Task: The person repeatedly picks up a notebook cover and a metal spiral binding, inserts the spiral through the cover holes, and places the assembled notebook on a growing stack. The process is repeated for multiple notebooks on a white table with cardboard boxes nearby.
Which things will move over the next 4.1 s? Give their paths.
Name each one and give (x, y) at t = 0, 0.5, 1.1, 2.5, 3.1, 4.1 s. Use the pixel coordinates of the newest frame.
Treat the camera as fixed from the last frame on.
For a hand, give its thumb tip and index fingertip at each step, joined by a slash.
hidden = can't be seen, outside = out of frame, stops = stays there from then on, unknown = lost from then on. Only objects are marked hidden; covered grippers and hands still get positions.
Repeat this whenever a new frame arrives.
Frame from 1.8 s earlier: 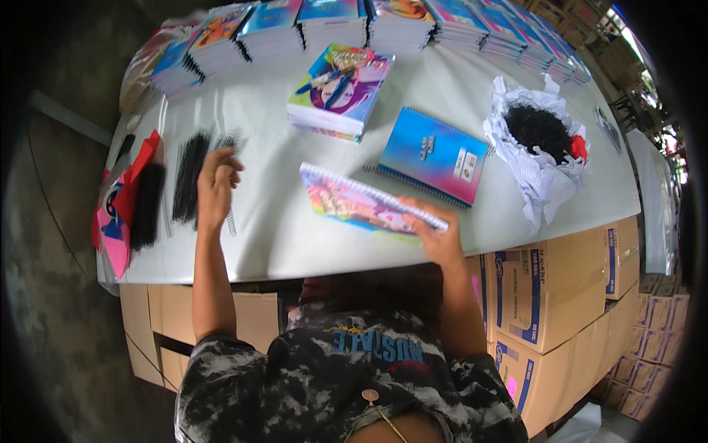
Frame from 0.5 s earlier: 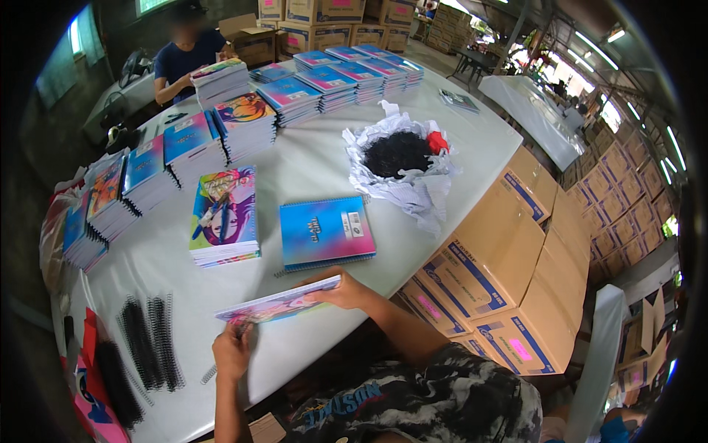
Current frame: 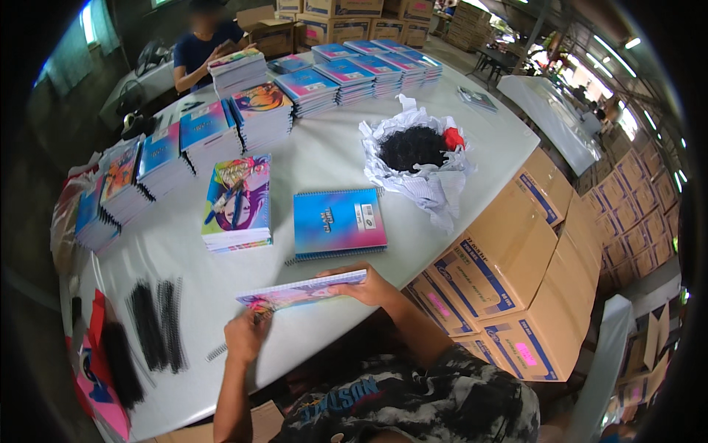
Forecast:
colorful Glam Girl notebook: (303, 292) (313, 280) (313, 289) (295, 336) (298, 335) (290, 309)
black spiral coil: (234, 336) (234, 295) (217, 295) (212, 321) (230, 325) (241, 293)
left hand: (269, 317)/(257, 314) (236, 287)/(246, 296) (248, 288)/(241, 277) (254, 340)/(188, 306) (296, 353)/(247, 308) (335, 355)/(301, 307)
right hand: (331, 289)/(321, 272) (343, 276)/(337, 262) (345, 284)/(336, 273) (323, 333)/(310, 319) (319, 335)/(307, 322) (316, 320)/(304, 305)

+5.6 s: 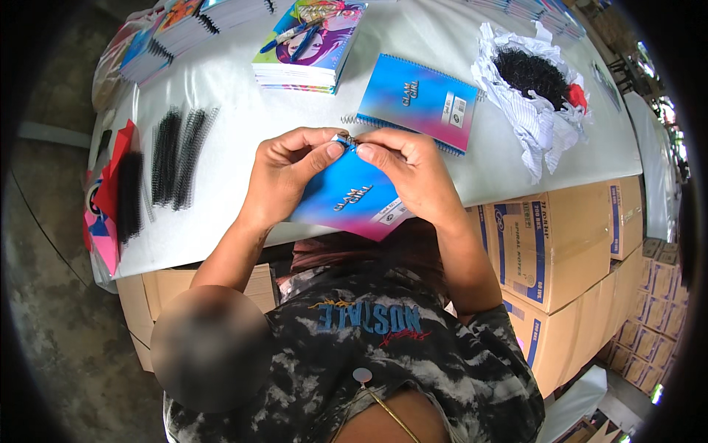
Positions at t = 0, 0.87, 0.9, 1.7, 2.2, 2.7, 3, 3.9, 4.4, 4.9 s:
colorful Glam Girl notebook: (354, 194) (421, 102) stops
colorful Glam Girl notebook: (310, 34) (310, 34) (310, 34) (330, 25) (397, 96) (354, 162) (356, 161) (357, 148) (356, 155) (355, 167)
black spiral coil: (387, 158) (419, 138) (417, 136) (404, 132) stops
black spiral coil: hidden hidden hidden hidden hidden hidden (185, 151) (251, 132) (234, 141) (247, 144)
left hand: (335, 149)/(341, 137) (381, 108)/(359, 78) (382, 115)/(360, 83) (312, 41)/(311, 38) (354, 152)/(351, 106) (236, 141)/(228, 128) (192, 131)/(188, 134) (264, 123)/(269, 128) (270, 144)/(274, 114) (275, 152)/(275, 128)
right hand: (359, 151)/(360, 149) (451, 151)/(480, 141) (448, 153)/(478, 142) (459, 160)/(491, 145) (428, 135)/(424, 123) (394, 173)/(389, 155) (395, 171)/(390, 150) (397, 159)/(393, 140) (395, 165)/(389, 148) (392, 177)/(380, 159)

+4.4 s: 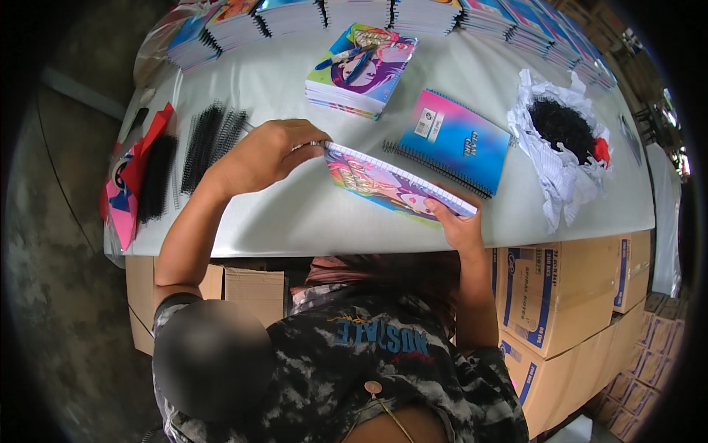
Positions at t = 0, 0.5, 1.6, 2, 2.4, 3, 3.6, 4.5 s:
colorful Glam Girl notebook: (393, 184) (393, 195) (367, 219) (380, 218) (388, 207) (384, 190) (390, 178) (433, 230)
black spiral coil: (282, 150) (299, 155) (279, 165) (309, 153) (350, 167) (360, 156) (396, 170) (467, 211)
left hand: (317, 160)/(325, 132) (320, 168)/(324, 145) (310, 204)/(260, 141) (353, 246)/(325, 167) (366, 256)/(365, 197) (376, 278)/(386, 211) (399, 269)/(400, 202) (396, 180)/(406, 170)
right hand: (429, 200)/(426, 183) (424, 211)/(416, 193) (387, 238)/(384, 219) (397, 226)/(386, 210) (396, 219)/(391, 200) (386, 216)/(386, 192) (385, 208)/(389, 178) (410, 198)/(424, 186)

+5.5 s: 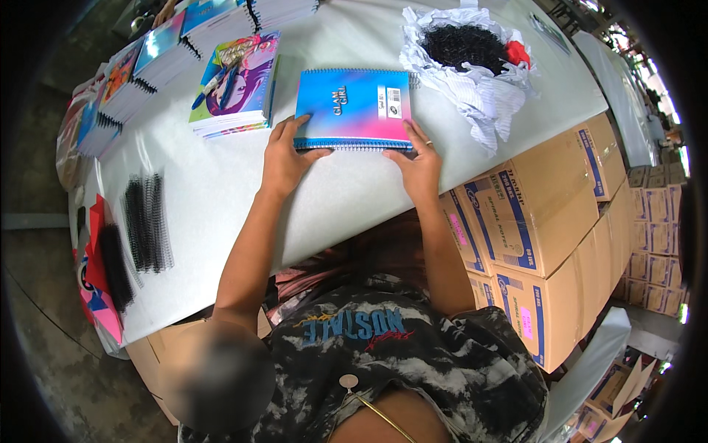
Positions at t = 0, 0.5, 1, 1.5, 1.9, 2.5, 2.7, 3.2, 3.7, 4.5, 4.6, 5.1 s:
colorful Glam Girl notebook: (236, 78) (236, 78) (236, 78) (236, 78) (236, 78) (258, 125) (319, 120) (303, 194) (310, 177) (315, 165) (314, 165) (317, 172)
black spiral coil: hidden hidden hidden hidden hidden hidden hidden hidden (162, 212) (209, 185) (209, 182) (189, 185)
left hand: (327, 151)/(306, 116) (321, 149)/(302, 129) (328, 154)/(311, 131) (326, 150)/(308, 128) (269, 116)/(259, 87) (275, 126)/(273, 107) (313, 204)/(308, 161) (227, 202)/(224, 190) (167, 201)/(157, 207) (214, 175)/(222, 186) (214, 172)/(223, 183) (217, 171)/(215, 163)
right hand: (389, 152)/(406, 121) (393, 148)/(411, 115) (405, 145)/(425, 112) (404, 145)/(427, 110) (404, 142)/(435, 109) (349, 168)/(371, 100) (345, 160)/(345, 140) (334, 195)/(322, 179) (342, 184)/(333, 165) (347, 172)/(340, 152) (347, 172)/(340, 153) (347, 177)/(338, 159)

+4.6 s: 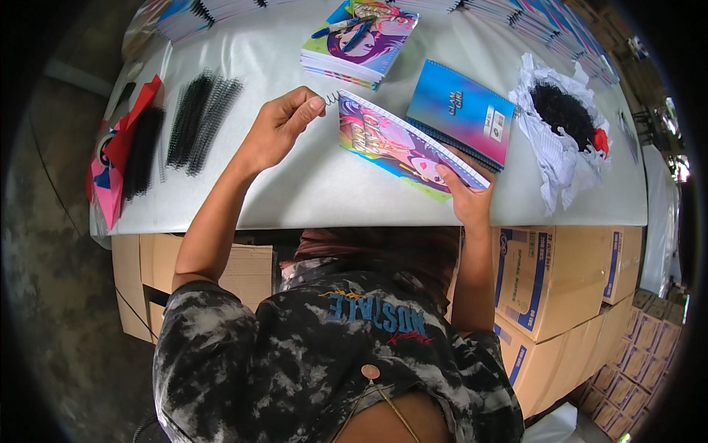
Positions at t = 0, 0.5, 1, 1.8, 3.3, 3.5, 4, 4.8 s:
colorful Glam Girl notebook: (404, 146) (405, 153) (396, 159) (372, 175) (377, 168) (368, 176) (359, 150) (391, 200)
black spiral coil: (308, 107) (293, 98) (306, 93) (290, 106) (327, 120) (313, 117) (331, 126) (442, 179)
left hand: (320, 101)/(318, 116) (329, 101)/(330, 93) (325, 116)/(330, 97) (309, 182)/(269, 109) (368, 236)/(373, 175) (361, 204)/(332, 113) (383, 226)/(388, 172) (386, 161)/(394, 148)
right hand: (440, 168)/(442, 148) (439, 172)/(439, 152) (429, 181)/(424, 159) (400, 191)/(391, 170) (386, 190)/(385, 165) (373, 187)/(373, 160) (368, 188)/(373, 151) (403, 169)/(407, 158)

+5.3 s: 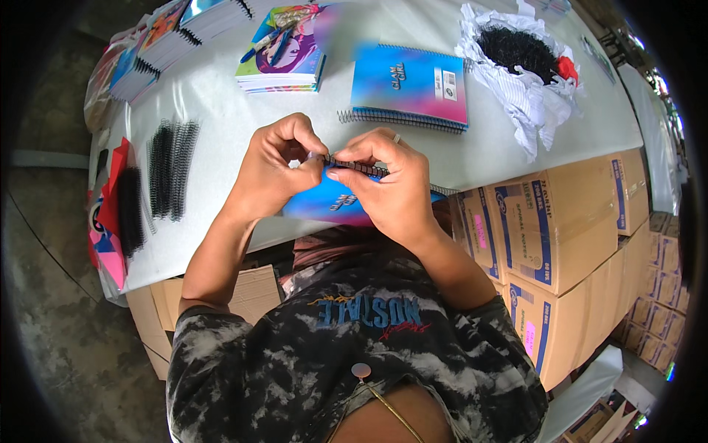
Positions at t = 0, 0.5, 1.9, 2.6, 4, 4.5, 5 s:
colorful Glam Girl notebook: (341, 199) (423, 70) (405, 83) stops
colorful Glam Girl notebook: (283, 43) (283, 43) (337, 102) (326, 159) (331, 163) (328, 160) (327, 182)
black spiral coil: (382, 174) (419, 100) (385, 116) stops
black spiral coil: hidden hidden hidden (181, 159) (216, 151) (230, 124) (214, 132)
left hand: (326, 163)/(325, 145) (363, 78)/(348, 69) (278, 139)/(250, 98) (183, 146)/(179, 153) (240, 149)/(240, 132) (299, 192)/(270, 135) (234, 179)/(138, 135)
right hand: (336, 170)/(348, 155) (468, 110)/(488, 104) (387, 134)/(380, 112) (367, 167)/(357, 146) (371, 170)/(356, 151) (367, 175)/(352, 157) (346, 192)/(336, 170)

